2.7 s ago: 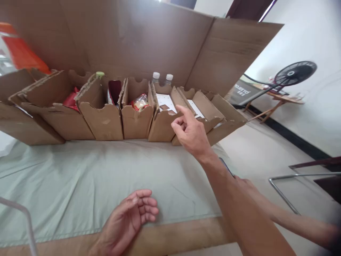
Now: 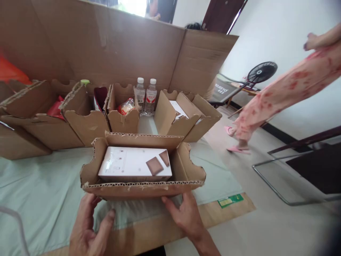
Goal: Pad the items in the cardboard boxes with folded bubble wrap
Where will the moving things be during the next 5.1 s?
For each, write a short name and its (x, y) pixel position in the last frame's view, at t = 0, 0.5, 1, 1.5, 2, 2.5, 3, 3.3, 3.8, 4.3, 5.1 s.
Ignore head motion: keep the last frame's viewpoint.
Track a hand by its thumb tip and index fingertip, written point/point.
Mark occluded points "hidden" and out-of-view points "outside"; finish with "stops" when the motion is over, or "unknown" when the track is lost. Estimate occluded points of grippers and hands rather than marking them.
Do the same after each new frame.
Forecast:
cardboard box holding a white carton: (143, 169) (129, 147) (107, 145) (109, 138) stops
bubble wrap sheet: hidden hidden hidden hidden outside outside (54, 234) (113, 194) (113, 194) (110, 197) (120, 197)
left hand: (110, 205)/(102, 186) (108, 180)/(97, 164) (86, 180)/(71, 166) (64, 196)/(62, 179) (10, 220)/(17, 204) outside (29, 217)/(36, 206) (53, 208)/(37, 194) (76, 172)/(54, 155) (71, 210)/(71, 211) (78, 200)/(83, 195)
right hand: (165, 193)/(169, 182) (154, 166)/(157, 155) (141, 167)/(138, 156) (143, 169)/(144, 163) (20, 178)/(11, 186) outside (120, 211)/(109, 217) (163, 168)/(160, 167) (140, 162)/(137, 147) (147, 175)/(148, 175) (149, 181)/(150, 170)

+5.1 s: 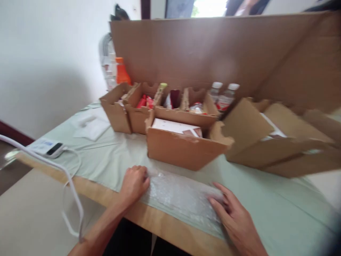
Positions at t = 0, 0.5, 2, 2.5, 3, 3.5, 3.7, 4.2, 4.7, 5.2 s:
bubble wrap sheet: (181, 196) (124, 167) (77, 117) (75, 126) stops
long bubble wrap strip: hidden (83, 126) (90, 124) (87, 134) (120, 179) (174, 192) (169, 194) (169, 201) (166, 203) (168, 196)
left hand: (146, 179)/(148, 176) (99, 164)/(97, 154) (75, 128)/(74, 126) (75, 140)/(75, 137) (117, 176)/(122, 180) (147, 195)/(152, 201) (150, 203)/(155, 200) (164, 215)/(175, 198) (136, 189)/(141, 186) (123, 183)/(111, 165)

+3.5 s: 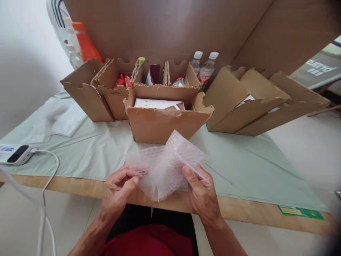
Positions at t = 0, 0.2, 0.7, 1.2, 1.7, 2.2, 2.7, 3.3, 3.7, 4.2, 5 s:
long bubble wrap strip: (165, 167) (161, 170) (161, 176) (158, 179) (161, 172) (161, 171) (162, 175) (192, 192) (215, 209) (227, 197) (216, 173)
left hand: (139, 176)/(144, 180) (143, 183)/(147, 179) (157, 190)/(166, 172) (126, 174)/(132, 170) (113, 171)/(96, 156) (143, 174)/(147, 169) (123, 170)/(120, 167) (147, 171)/(141, 157) (170, 169)/(174, 163) (194, 169)/(217, 157) (198, 179)/(197, 157)
right hand: (181, 167)/(173, 160) (194, 183)/(169, 164) (172, 180)/(160, 173) (194, 174)/(189, 165) (229, 167)/(227, 159) (189, 177)/(183, 167) (201, 175)/(201, 176) (252, 216)/(244, 219) (265, 243)/(256, 233) (249, 239)/(242, 214) (234, 210)/(231, 194)

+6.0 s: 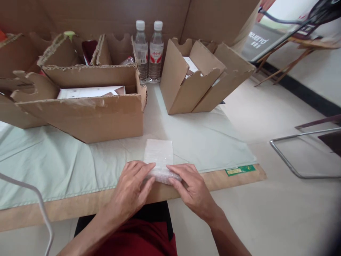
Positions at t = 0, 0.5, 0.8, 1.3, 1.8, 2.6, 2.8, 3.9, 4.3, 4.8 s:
cardboard box holding a white carton: (93, 107) (93, 107) (93, 107) (93, 107) (93, 107) (99, 109) (106, 117) (143, 128) (146, 119) (157, 101)
long bubble wrap strip: (159, 164) (159, 155) (151, 174) (141, 70) (128, 89) hidden hidden hidden hidden hidden
left hand: (152, 174)/(155, 164) (143, 168)/(138, 155) (147, 171)/(149, 158) (116, 164)/(120, 152) (121, 170)/(129, 164) (72, 125)/(54, 107) (81, 139)/(73, 122) (132, 190)/(108, 159) (151, 186)/(143, 158) (166, 159)/(164, 130)
right hand: (171, 174)/(164, 165) (166, 166)/(162, 157) (164, 183)/(164, 163) (154, 75)/(156, 57) (129, 84)/(128, 88) (127, 126)/(136, 108) (138, 126)/(141, 117) (175, 122)/(177, 106) (169, 107)/(167, 96) (195, 106)/(185, 102)

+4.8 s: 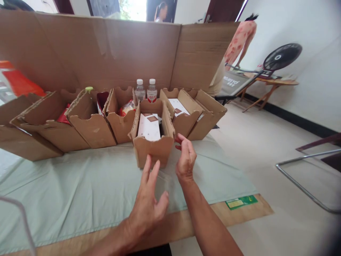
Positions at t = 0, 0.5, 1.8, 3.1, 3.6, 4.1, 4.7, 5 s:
cardboard box holding a white carton: (153, 134) (146, 102) stops
cardboard box holding a snack bag: (121, 117) (121, 117) (177, 180) (162, 138) stops
bubble wrap sheet: hidden hidden outside outside outside outside (100, 208) (123, 196)
left hand: (161, 190)/(158, 161) (169, 193)/(171, 174) (100, 200)/(88, 176) (85, 217)/(95, 195) (63, 215)/(69, 202) (50, 216)/(68, 203) (49, 209)/(63, 199) (85, 201)/(84, 193)
right hand: (183, 140)/(176, 135) (175, 143)/(171, 139) (239, 209)/(245, 191) unknown

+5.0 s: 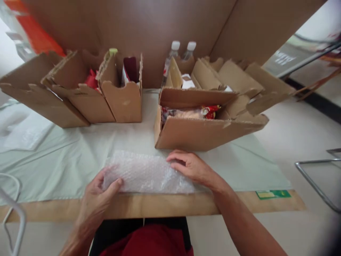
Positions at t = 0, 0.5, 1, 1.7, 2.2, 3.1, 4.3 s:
bubble wrap sheet: (149, 173) (154, 175) (156, 175) (151, 180) (141, 179) (142, 168) (147, 168)
left hand: (123, 175)/(117, 166) (136, 185)/(145, 176) (130, 182)/(137, 173) (117, 163)/(118, 157) (116, 218)/(136, 201) (126, 192)/(125, 177) (126, 187)/(125, 178)
right hand: (171, 164)/(164, 163) (156, 180)/(146, 172) (203, 184)/(199, 170) (179, 203)/(174, 176) (157, 221)/(147, 204) (150, 190)/(148, 168) (149, 181)/(145, 174)

